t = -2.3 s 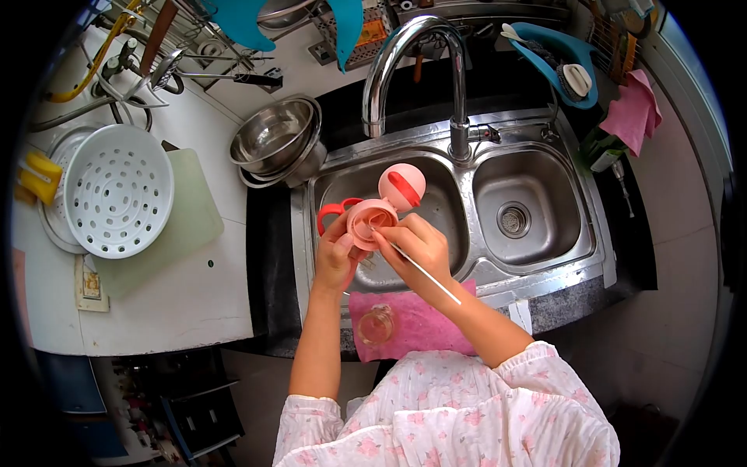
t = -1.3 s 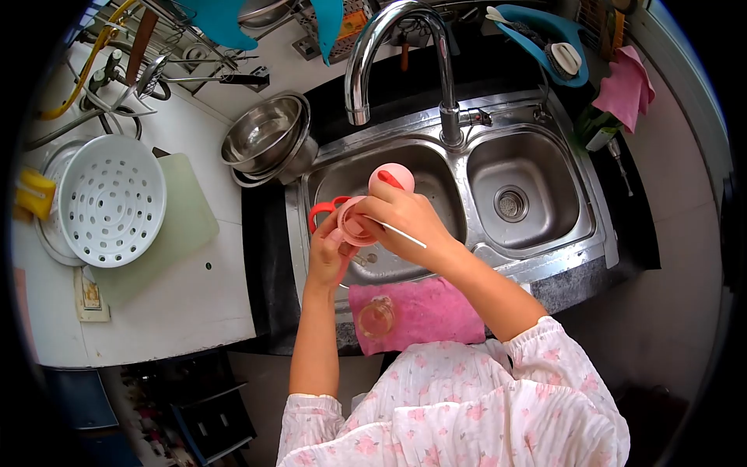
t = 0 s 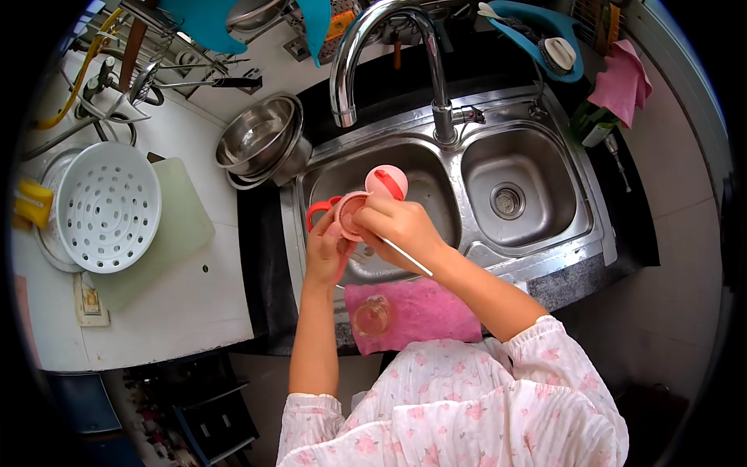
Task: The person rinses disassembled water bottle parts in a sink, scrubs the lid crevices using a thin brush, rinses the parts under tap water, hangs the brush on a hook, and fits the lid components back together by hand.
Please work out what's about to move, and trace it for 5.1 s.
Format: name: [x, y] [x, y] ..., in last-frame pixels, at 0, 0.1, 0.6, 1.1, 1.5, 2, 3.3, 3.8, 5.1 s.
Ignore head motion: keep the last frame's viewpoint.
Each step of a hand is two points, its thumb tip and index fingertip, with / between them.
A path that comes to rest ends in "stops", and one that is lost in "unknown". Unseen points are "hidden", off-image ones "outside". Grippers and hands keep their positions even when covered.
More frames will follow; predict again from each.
pink flip-top bottle lid: [355, 215] [354, 216] [359, 204] [364, 203] [368, 200] [386, 203] [376, 213] [350, 210] [317, 234]
red bottle handle ring: [324, 215] [324, 216] [319, 211] [321, 210] [345, 223] [368, 226] [352, 233] [309, 217] [271, 239]
thin white cleaning brush: [402, 253] [404, 254] [413, 240] [416, 225] [475, 122] hidden [488, 144] [446, 232] [483, 133]
bottle straw with white end: hidden hidden hidden hidden hidden hidden hidden [336, 233] [291, 260]
left hand: [335, 222]/[349, 202] [336, 222]/[351, 202] [344, 209]/[351, 192] [349, 210]/[354, 192] [348, 203]/[358, 205] [368, 201]/[376, 207] [366, 217]/[373, 213] [361, 231]/[344, 202] [311, 260]/[298, 218]
right hand: [363, 235]/[365, 228] [363, 230]/[365, 223] [386, 225]/[389, 217] [380, 225]/[382, 218] [477, 109]/[485, 101] [478, 115]/[473, 107] [482, 117]/[481, 111] [422, 206]/[419, 209] [474, 104]/[478, 99]

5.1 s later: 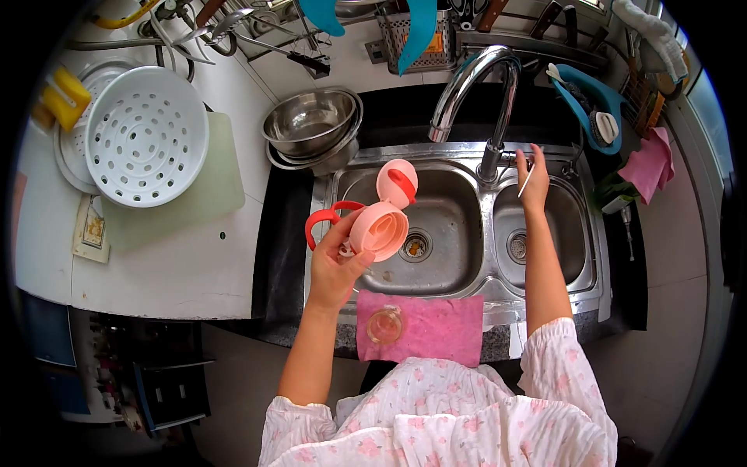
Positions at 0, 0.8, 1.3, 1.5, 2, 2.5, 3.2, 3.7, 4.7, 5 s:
pink flip-top bottle lid: [381, 230] [405, 192] [416, 206] [420, 209] [424, 216] [409, 217] [399, 220] [421, 205] [396, 202] [374, 207]
red bottle handle ring: [331, 223] [363, 206] [382, 225] [387, 229] [413, 241] [382, 232] [370, 233] [402, 227] [373, 191] [337, 196]
thin white cleaning brush: [526, 180] [528, 173] [530, 174] [528, 172] [530, 183] [453, 253] hidden hidden hidden [385, 231]
left hand: [372, 253]/[361, 210] [400, 205]/[399, 186] [413, 215]/[414, 207] [414, 216]/[416, 210] [413, 216]/[419, 219] [401, 218]/[405, 222] [392, 220]/[394, 225] [410, 205]/[415, 212] [406, 238]/[402, 207] [384, 229]/[375, 196]
right hand: [526, 152]/[529, 149] [521, 155]/[516, 151] [520, 154]/[515, 151] [521, 155]/[517, 152] [533, 161]/[533, 156] [431, 214]/[421, 206] [407, 198]/[407, 207] [504, 194]/[501, 185] [449, 204]/[444, 200] [428, 214]/[421, 210]

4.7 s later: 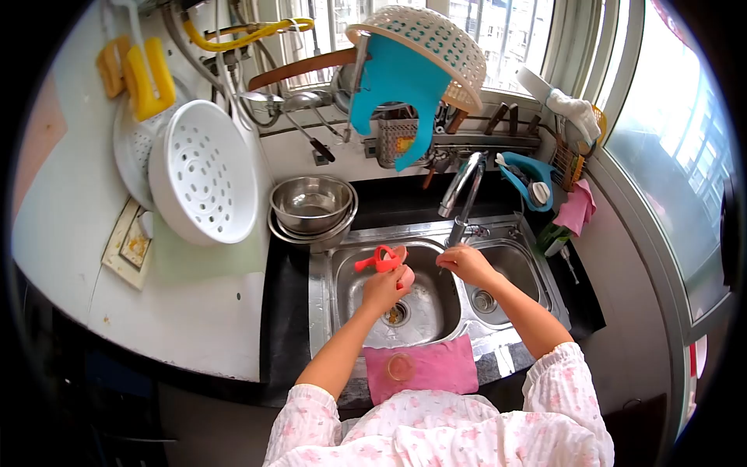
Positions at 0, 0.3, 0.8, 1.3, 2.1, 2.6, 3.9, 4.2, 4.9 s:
pink flip-top bottle lid: [399, 266] [385, 270] [372, 286] [375, 282] [372, 283] [379, 286] [365, 285] [363, 285] [382, 282]
red bottle handle ring: [381, 259] [354, 263] [339, 296] [343, 292] [341, 293] [347, 291] [328, 285] [324, 285] [342, 283]
thin white cleaning brush: hidden [400, 285] [432, 377] [422, 360] [442, 389] [428, 258] hidden hidden hidden
left hand: [409, 293]/[404, 270] [394, 286]/[384, 262] [373, 280]/[373, 279] [374, 275]/[374, 276] [370, 277]/[370, 278] [376, 283]/[375, 288] [361, 281]/[368, 276] [359, 280]/[367, 279] [377, 279]/[380, 278]
right hand: [445, 260]/[441, 258] [433, 268]/[427, 266] [398, 310]/[391, 310] [414, 306]/[407, 307] [425, 395]/[415, 392] [425, 290]/[425, 285] unknown

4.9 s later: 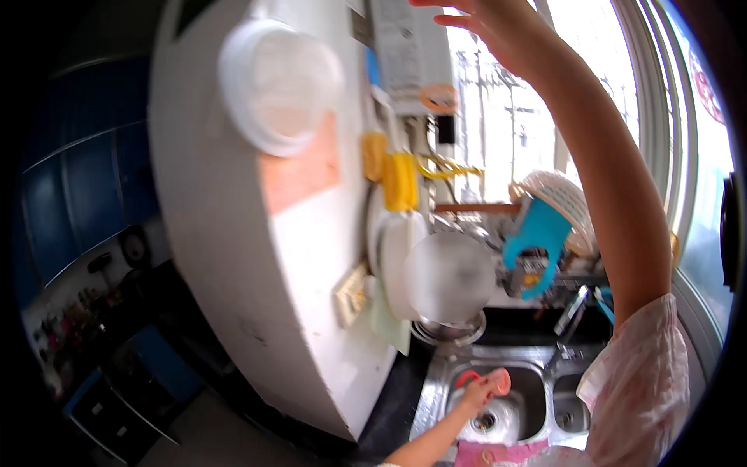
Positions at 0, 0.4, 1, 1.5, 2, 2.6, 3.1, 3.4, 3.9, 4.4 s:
pink flip-top bottle lid: [500, 382] [513, 376] [518, 364] [512, 361] [520, 364] [529, 368] [534, 365] [537, 370] [532, 370] [529, 367]
red bottle handle ring: [468, 378] [491, 366] [500, 367] [506, 374] [498, 369] [504, 364] [505, 367] [509, 368] [500, 370] [502, 374]
clear silicone spout: hidden hidden hidden [514, 385] [542, 377] [536, 370] hidden hidden hidden hidden
left hand: [498, 378]/[498, 379] [517, 381]/[513, 371] [518, 360]/[519, 362] [504, 358]/[513, 360] [518, 368]/[517, 360] [531, 381]/[526, 359] [544, 378]/[533, 359] [546, 379]/[537, 360] [540, 375]/[530, 360] [517, 362]/[516, 363]
right hand: outside [547, 384]/[545, 379] [531, 393]/[529, 386] [520, 390]/[522, 383] [554, 364]/[545, 365] [537, 373]/[540, 371] [539, 376]/[541, 364] [541, 375]/[541, 366] [535, 376]/[535, 369] [535, 371]/[540, 362]

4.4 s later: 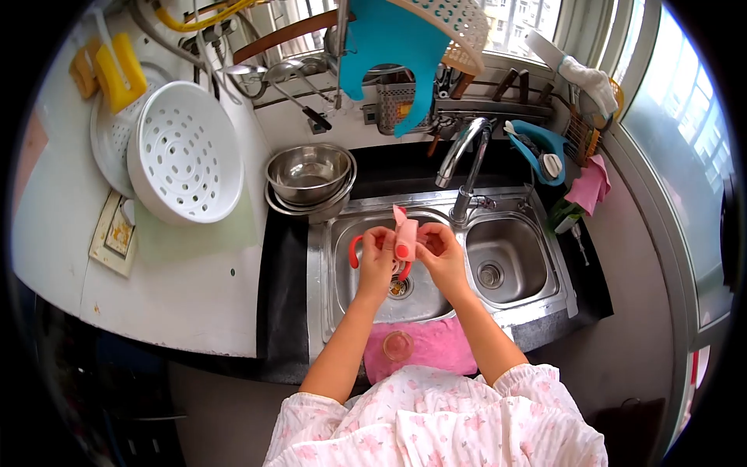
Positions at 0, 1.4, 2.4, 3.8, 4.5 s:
pink flip-top bottle lid: [405, 239] [412, 238] [414, 245] [434, 250] [425, 252]
red bottle handle ring: [369, 252] [374, 247] [379, 239] [365, 258] [371, 245]
bottle straw with white end: hidden hidden hidden [372, 273] [392, 259]
left hand: [386, 233]/[388, 232] [397, 232]/[405, 236] [400, 234]/[409, 234] [372, 234]/[385, 238] [385, 241]/[393, 231]
right hand: [413, 246]/[421, 232] [422, 251]/[437, 210] [411, 262]/[423, 218] [425, 253]/[434, 232] [423, 249]/[418, 234]

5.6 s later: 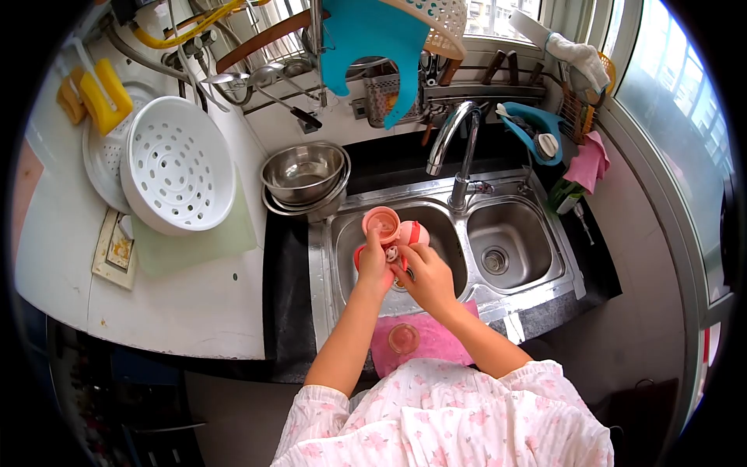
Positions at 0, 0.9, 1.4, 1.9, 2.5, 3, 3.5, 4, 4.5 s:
pink flip-top bottle lid: [381, 225] [383, 224] [402, 233] [403, 238] [403, 243] [395, 236] [402, 238] [417, 251] [443, 251]
red bottle handle ring: [370, 259] [359, 251] [361, 246] [362, 229] [363, 229] [353, 229] [360, 218] [367, 225] [374, 261]
bottle straw with white end: [392, 253] [415, 243] [412, 240] [414, 243] hidden hidden hidden hidden [444, 279]
left hand: [377, 225]/[392, 224] [384, 226]/[385, 218] [383, 228]/[400, 225] [384, 227]/[397, 225] [388, 232]/[399, 228] [374, 225]/[390, 225] [386, 226]/[397, 225] [405, 238]/[409, 233] [381, 259]/[393, 249]
right hand: [399, 266]/[403, 249] [415, 252]/[417, 236] [412, 247]/[416, 233] [416, 248]/[423, 237] [411, 248]/[418, 242] [411, 250]/[412, 242] [411, 252]/[407, 253] [405, 272]/[414, 228] [456, 253]/[436, 237]

